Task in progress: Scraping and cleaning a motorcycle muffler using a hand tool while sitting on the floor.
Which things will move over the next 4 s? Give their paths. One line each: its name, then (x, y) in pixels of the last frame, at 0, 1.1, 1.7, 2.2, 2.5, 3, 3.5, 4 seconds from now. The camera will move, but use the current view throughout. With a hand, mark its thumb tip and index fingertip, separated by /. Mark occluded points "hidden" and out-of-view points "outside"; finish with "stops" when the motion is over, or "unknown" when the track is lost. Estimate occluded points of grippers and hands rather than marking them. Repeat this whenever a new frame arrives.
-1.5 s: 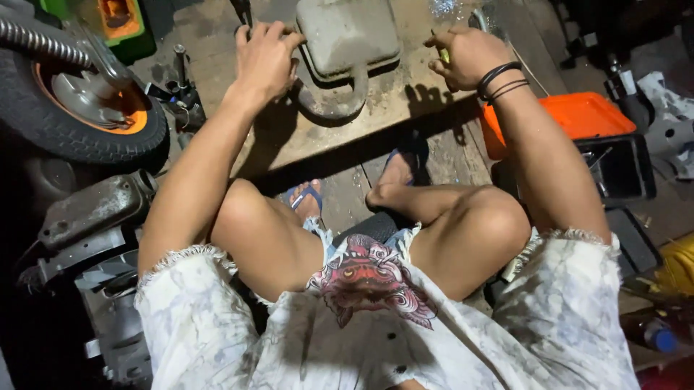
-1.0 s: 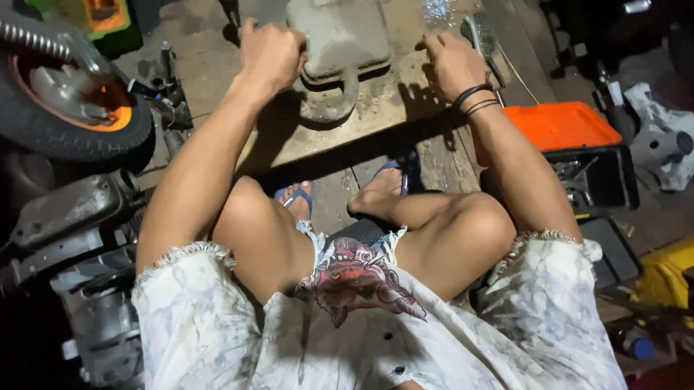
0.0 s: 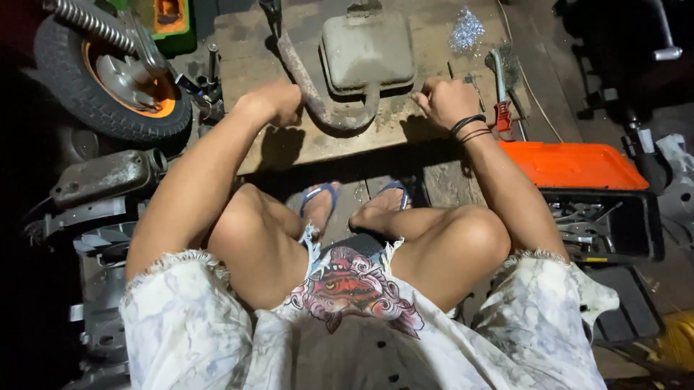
left hand: (298, 125)/(290, 115) (473, 171)/(477, 166) (501, 167)/(504, 165) (509, 232)/(515, 224) (510, 232)/(514, 221) (490, 222)/(507, 207) (466, 162)/(480, 149) (460, 150)/(474, 135)
right hand: (421, 98)/(429, 97) (566, 260)/(577, 255) (546, 293)/(554, 290) outside outside outside (562, 244)/(571, 240) (559, 244)/(570, 240)

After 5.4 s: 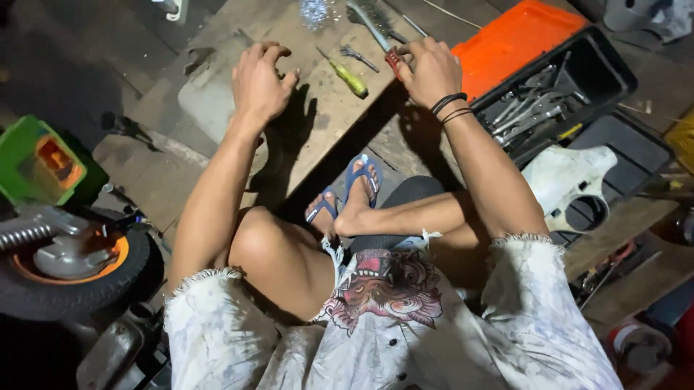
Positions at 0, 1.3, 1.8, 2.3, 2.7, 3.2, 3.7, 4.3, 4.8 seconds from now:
left hand: (293, 73)/(286, 54) (222, 101)/(203, 85) (214, 105)/(200, 93) (221, 104)/(209, 92) (230, 101)/(215, 88) (263, 83)/(252, 67) (415, 86)/(410, 77) (552, 135)/(557, 117) (551, 161)/(559, 148)
right hand: (404, 63)/(405, 52) (337, 83)/(341, 69) (321, 75)/(319, 63) (334, 82)/(334, 68) (351, 83)/(354, 71) (380, 78)/(379, 64) (597, 146)/(606, 133) (693, 267)/(693, 259) (621, 250)/(614, 252)

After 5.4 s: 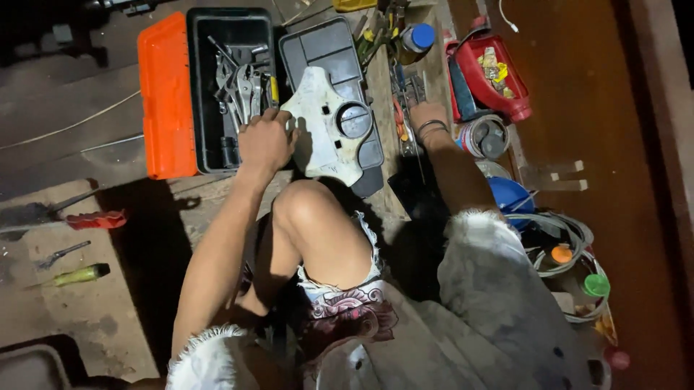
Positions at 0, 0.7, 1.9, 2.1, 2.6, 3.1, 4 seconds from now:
dark flat metal scraper: hidden hidden (136, 115) (43, 201) (2, 331) (28, 338) outside
left hand: (294, 131)/(287, 118) (293, 132)/(287, 120) (134, 163)/(111, 155) (30, 251)/outside (76, 373)/(55, 384) (162, 352)/(142, 362) (164, 342)/(146, 349)
right hand: (421, 110)/(421, 112) (425, 107)/(425, 107) (165, 122)/(140, 109) (79, 199)/(48, 193) (37, 319)/(4, 318) (61, 332)/(38, 326) (3, 331)/outside

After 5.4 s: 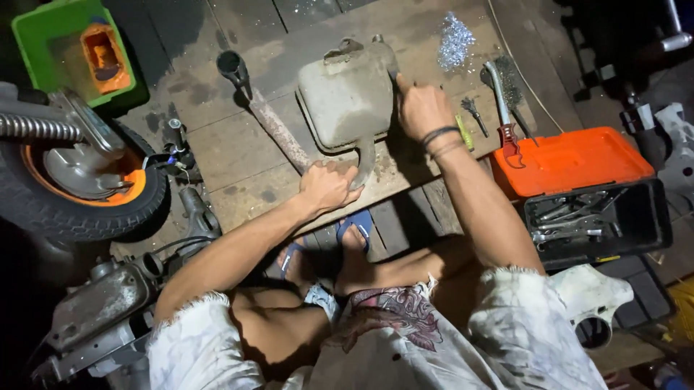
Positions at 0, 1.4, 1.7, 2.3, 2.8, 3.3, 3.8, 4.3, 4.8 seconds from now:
dark flat metal scraper: (395, 76) (389, 109) (375, 77) (373, 87) (380, 97) (385, 104) (377, 102) (367, 79) (372, 105)
right hand: (403, 100)/(400, 82) (399, 133)/(397, 115) (395, 98)/(384, 79) (381, 112)/(377, 91) (386, 121)/(381, 102) (392, 129)/(389, 109) (384, 124)/(382, 106) (375, 98)/(373, 84) (386, 131)/(380, 111)

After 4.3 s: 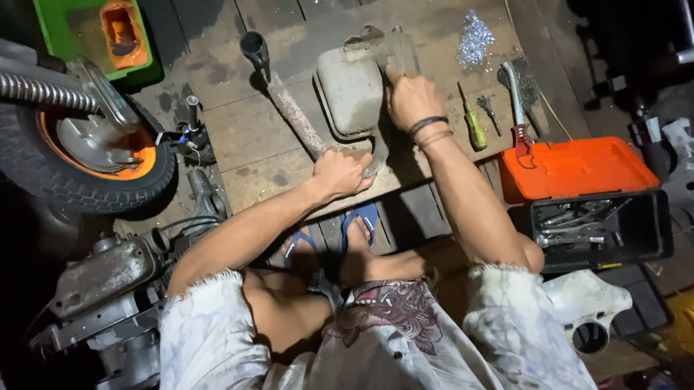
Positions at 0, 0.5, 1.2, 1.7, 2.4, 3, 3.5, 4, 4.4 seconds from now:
dark flat metal scraper: (385, 69) (388, 96) (387, 85) (391, 91) (379, 84) (383, 100) (377, 81) (375, 70) (375, 102)
right hand: (392, 89)/(390, 75) (401, 123)/(395, 103) (395, 111)/(390, 89) (398, 117)/(395, 97) (385, 108)/(385, 94) (391, 126)/(387, 107) (389, 109)/(387, 88) (384, 99)/(381, 74) (384, 129)/(383, 110)

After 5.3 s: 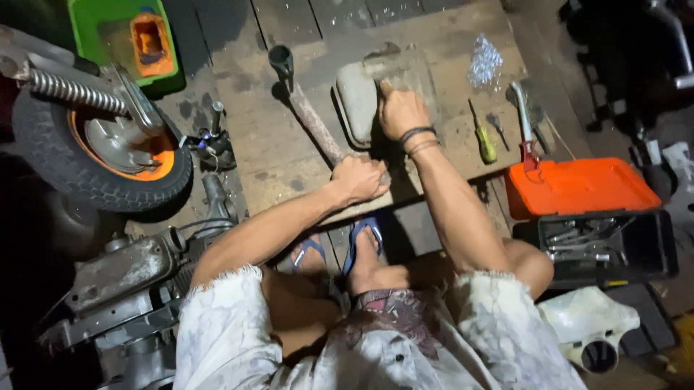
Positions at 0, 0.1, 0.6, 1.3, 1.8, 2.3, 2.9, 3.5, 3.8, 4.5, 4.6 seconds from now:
dark flat metal scraper: (380, 83) (381, 91) (385, 95) (386, 103) (380, 84) (376, 87) (371, 86) (373, 91) (371, 91) stops
right hand: (384, 102)/(383, 88) (387, 109)/(385, 101) (391, 118)/(390, 104) (393, 119)/(391, 108) (386, 107)/(382, 87) (382, 110)/(381, 94) (378, 105)/(375, 90) (380, 111)/(379, 96) (380, 118)/(377, 97) (375, 112)/(374, 86) (375, 105)/(375, 89)

